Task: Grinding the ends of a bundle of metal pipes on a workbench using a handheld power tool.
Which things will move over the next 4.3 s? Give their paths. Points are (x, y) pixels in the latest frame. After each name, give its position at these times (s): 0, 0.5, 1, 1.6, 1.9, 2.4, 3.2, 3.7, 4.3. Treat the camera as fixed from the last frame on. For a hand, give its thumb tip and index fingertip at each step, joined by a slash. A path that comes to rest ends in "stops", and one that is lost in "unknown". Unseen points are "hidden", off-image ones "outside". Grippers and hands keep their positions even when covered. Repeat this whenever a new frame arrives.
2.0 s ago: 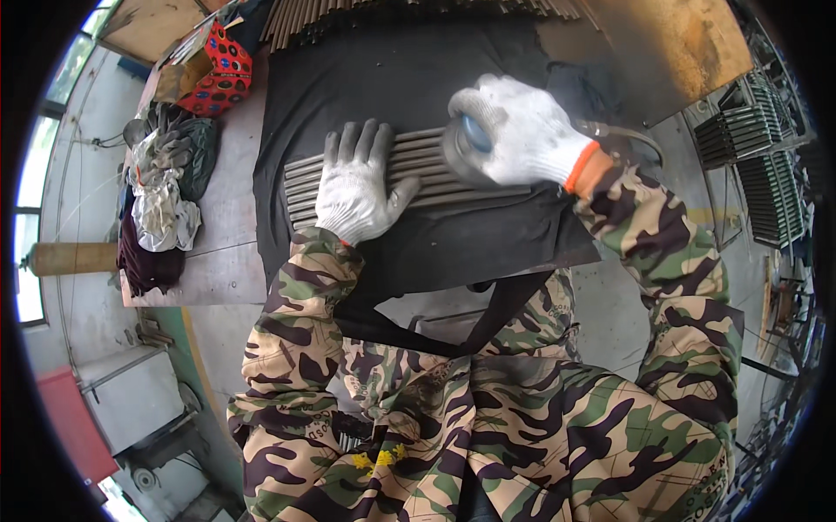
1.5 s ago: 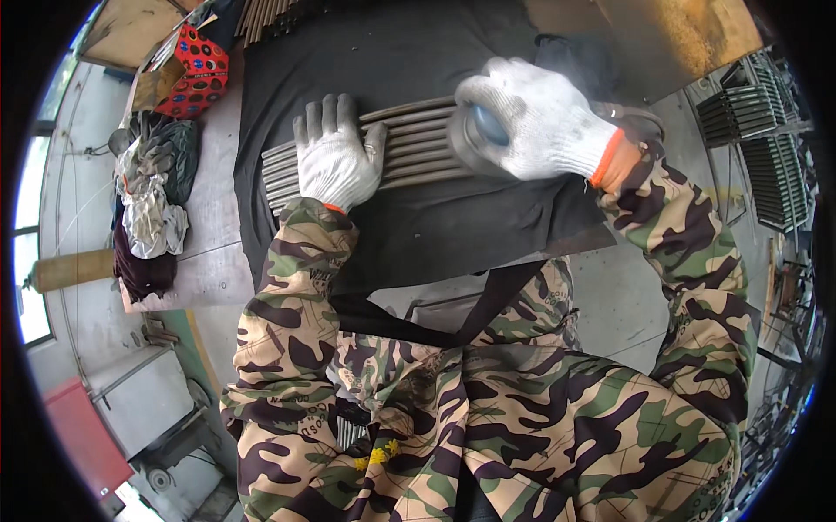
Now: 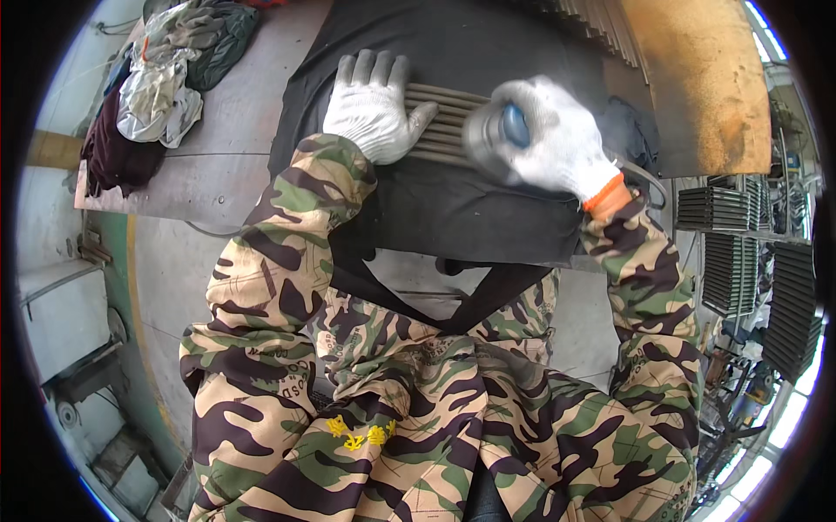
blue and gray handheld disc sander: (502, 133) (497, 149) (484, 125) (486, 115) (485, 113) (488, 94) (506, 111) (518, 130) (538, 135)
bundle of gray metal pipes: (447, 127) (448, 131) (432, 135) (439, 141) (441, 143) (450, 136) (451, 144) (442, 129) (447, 130)
left hand: (427, 107)/(400, 60) (432, 107)/(404, 62) (422, 112)/(397, 71) (421, 124)/(396, 75) (416, 130)/(396, 84) (419, 110)/(397, 69) (417, 116)/(394, 75) (407, 91)/(384, 55) (422, 96)/(400, 70)
right hand: (500, 127)/(500, 99) (495, 138)/(495, 108) (487, 125)/(488, 92) (481, 114)/(485, 82) (481, 113)/(486, 81) (485, 89)/(493, 67) (507, 107)/(506, 78) (523, 127)/(524, 98) (536, 136)/(537, 106)

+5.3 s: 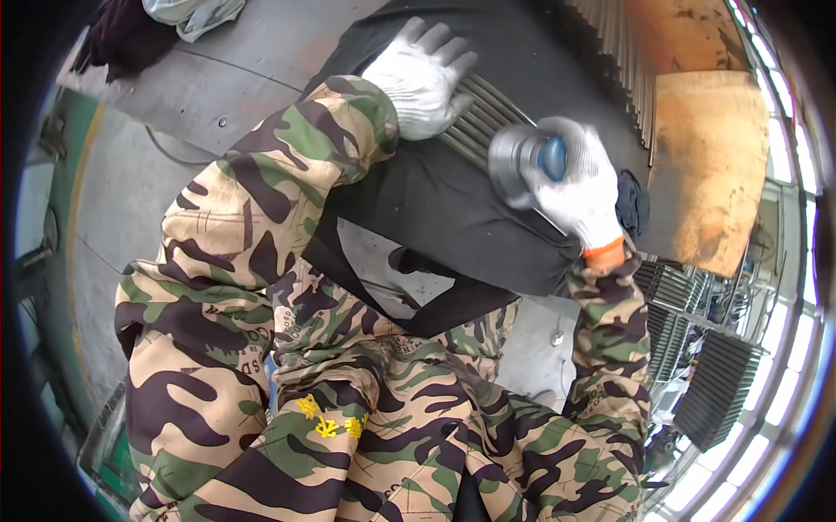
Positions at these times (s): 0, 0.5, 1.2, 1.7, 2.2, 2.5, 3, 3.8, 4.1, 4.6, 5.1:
blue and gray handheld disc sander: (533, 162) (528, 145) (534, 168) (523, 123) (520, 117) (523, 118) (514, 129) (521, 127) (523, 130) (548, 136) (523, 109)
bundle of gray metal pipes: (486, 125) (483, 132) (488, 127) (475, 132) (472, 137) (471, 138) (469, 143) (477, 139) (472, 135) (476, 136) (468, 125)
left hand: (467, 96)/(473, 56) (461, 108)/(463, 60) (466, 97)/(467, 51) (451, 102)/(456, 57) (454, 109)/(459, 65) (457, 101)/(457, 64) (453, 107)/(455, 65) (472, 97)/(470, 62) (460, 84)/(453, 53) (454, 86)/(451, 51) (463, 82)/(456, 48)
right hand: (530, 155)/(545, 122) (528, 145)/(540, 113) (532, 160)/(546, 127) (524, 130)/(536, 96) (528, 109)/(540, 88) (525, 109)/(541, 90) (524, 114)/(536, 93) (529, 120)/(543, 99) (530, 132)/(543, 105) (548, 138)/(559, 112) (531, 110)/(543, 83)

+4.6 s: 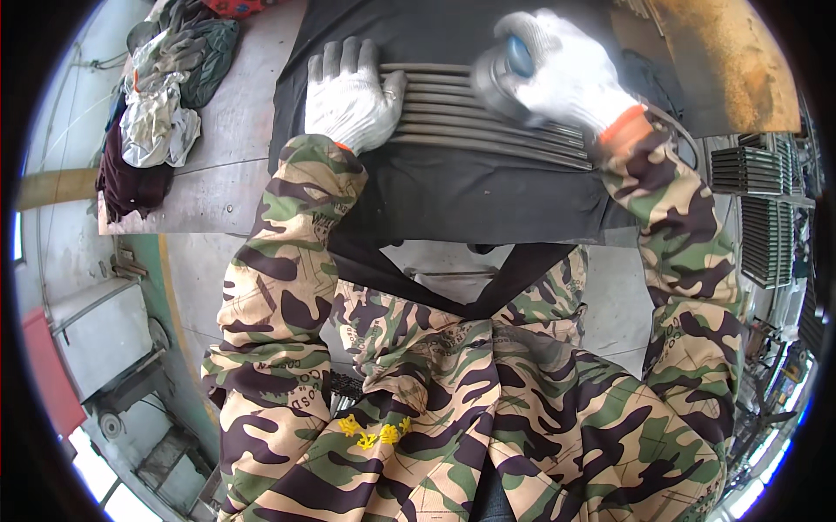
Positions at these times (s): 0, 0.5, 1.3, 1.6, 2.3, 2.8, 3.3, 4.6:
blue and gray handheld disc sander: (507, 69) (466, 58) (468, 57) (465, 60) (464, 59) (475, 77) (471, 96) (461, 77)
bundle of gray metal pipes: (447, 106) (434, 100) (440, 95) (440, 95) (442, 93) (444, 93) (443, 87) (434, 95)
left hand: (396, 75)/(373, 47) (402, 66)/(378, 41) (399, 57)/(381, 34) (398, 52)/(377, 29) (398, 48)/(379, 25) (401, 51)/(388, 30) (408, 47)/(379, 18) (398, 69)/(378, 37)
right hand: (506, 72)/(504, 38) (471, 54)/(469, 20) (469, 45)/(472, 18) (464, 49)/(467, 20) (458, 48)/(466, 21) (464, 72)/(463, 36) (467, 82)/(457, 44) (455, 77)/(455, 44)

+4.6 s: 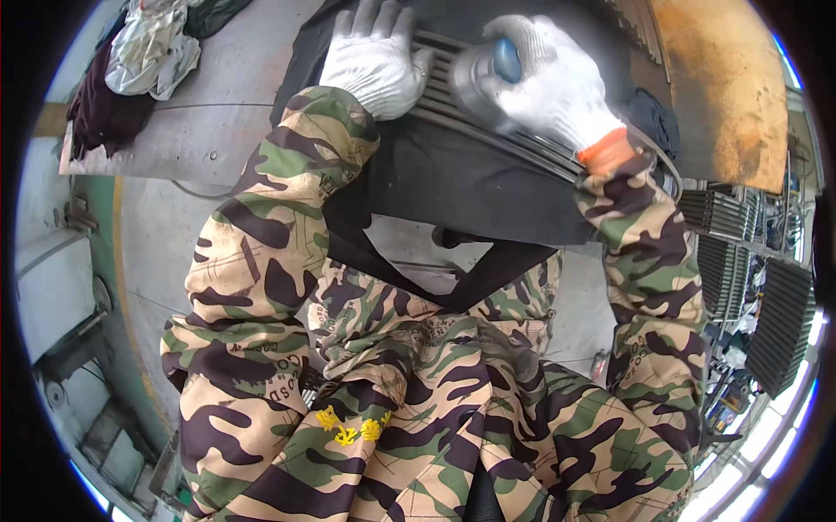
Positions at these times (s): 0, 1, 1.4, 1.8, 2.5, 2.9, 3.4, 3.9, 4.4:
blue and gray handheld disc sander: (491, 73) (526, 92) (551, 132) (581, 95) (640, 132) (605, 122) (573, 107) (570, 115) (564, 110)
bundle of gray metal pipes: (455, 84) (471, 100) (450, 90) (452, 111) (453, 90) (449, 87) (454, 85) (449, 88) (453, 101)
left hand: (427, 50)/(417, 15) (422, 57)/(416, 25) (392, 36)/(381, 8) (407, 90)/(383, 33) (490, 140)/(494, 56) (481, 112)/(464, 39) (490, 97)/(469, 37) (485, 92)/(464, 34) (473, 107)/(463, 47)
right hand: (487, 72)/(494, 41) (528, 79)/(538, 54) (553, 122)/(555, 93) (589, 103)/(597, 67) (646, 132)/(658, 102) (609, 121)/(620, 91) (576, 107)/(583, 75) (575, 115)/(580, 81) (569, 106)/(575, 74)

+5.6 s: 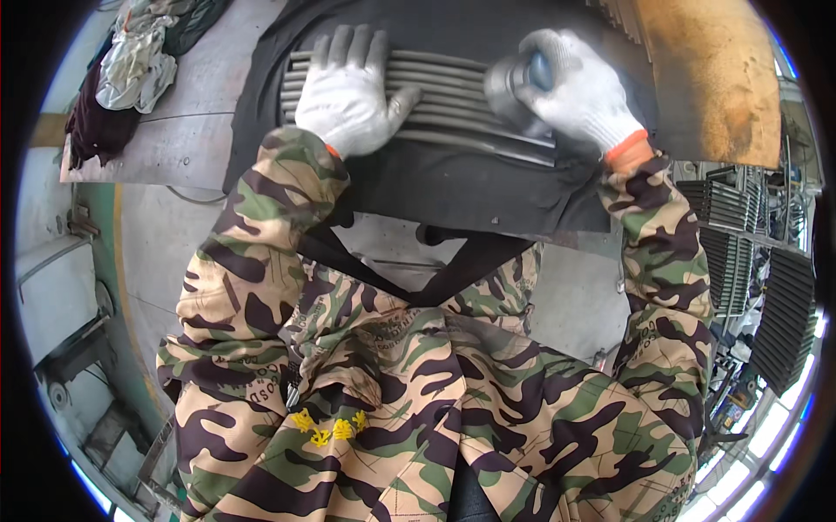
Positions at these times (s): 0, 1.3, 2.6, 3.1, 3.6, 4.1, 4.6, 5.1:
blue and gray handheld disc sander: (524, 82) (443, 63) (474, 82) (522, 111) (509, 101) (455, 84) (445, 66) (498, 80)
bundle of gray metal pipes: (421, 98) (412, 104) (419, 97) (420, 96) (419, 110) (421, 116) (419, 111) (436, 114)
left hand: (411, 91)/(384, 39) (380, 86)/(371, 44) (378, 67)/(367, 36) (357, 56)/(347, 30) (358, 85)/(347, 51) (374, 93)/(367, 53) (380, 88)/(374, 56) (388, 82)/(379, 48)
right hand: (524, 88)/(528, 59) (439, 61)/(441, 30) (469, 76)/(473, 47) (522, 103)/(524, 75) (514, 91)/(515, 62) (462, 76)/(456, 45) (445, 59)/(453, 41) (505, 77)/(511, 56)

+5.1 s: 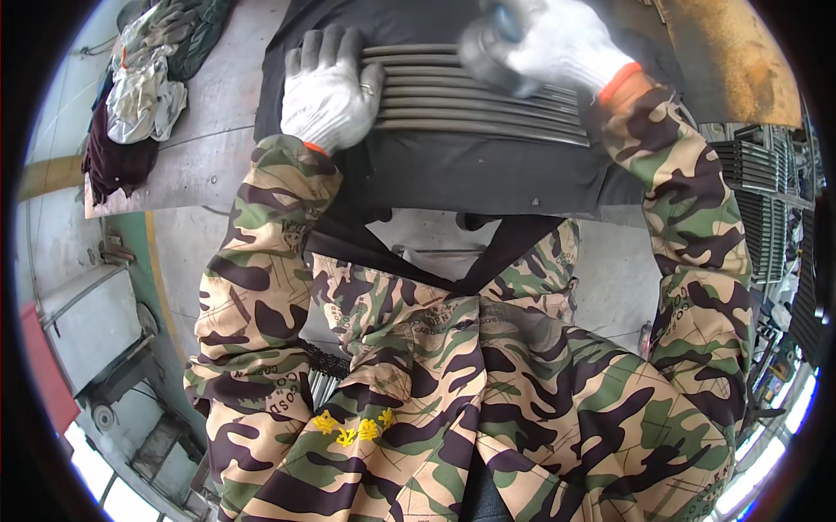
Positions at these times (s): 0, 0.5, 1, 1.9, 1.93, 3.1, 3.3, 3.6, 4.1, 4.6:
blue and gray handheld disc sander: (498, 43) (533, 54) (515, 42) (704, 106) (706, 107) (650, 149) (643, 158) (641, 161) (664, 160) (644, 108)
bundle of gray metal pipes: (439, 89) (427, 101) (419, 88) (407, 82) (402, 83) (395, 80) (395, 80) (395, 80) (395, 80) (395, 90)
left hand: (381, 64)/(365, 32) (347, 86)/(327, 50) (352, 66)/(329, 35) (431, 125)/(412, 36) (426, 126)/(406, 37) (636, 237)/(674, 185) (635, 229)/(672, 170) (631, 244)/(669, 185) (482, 210)/(510, 137) (351, 144)/(324, 65)
right hand: (504, 38)/(506, 14) (538, 55)/(539, 29) (526, 40)/(521, 8) (734, 89)/(713, 60) (738, 93)/(716, 65) (707, 162)/(681, 126) (679, 158)/(656, 130) (669, 162)/(652, 137) (670, 158)/(678, 139) (648, 100)/(658, 74)

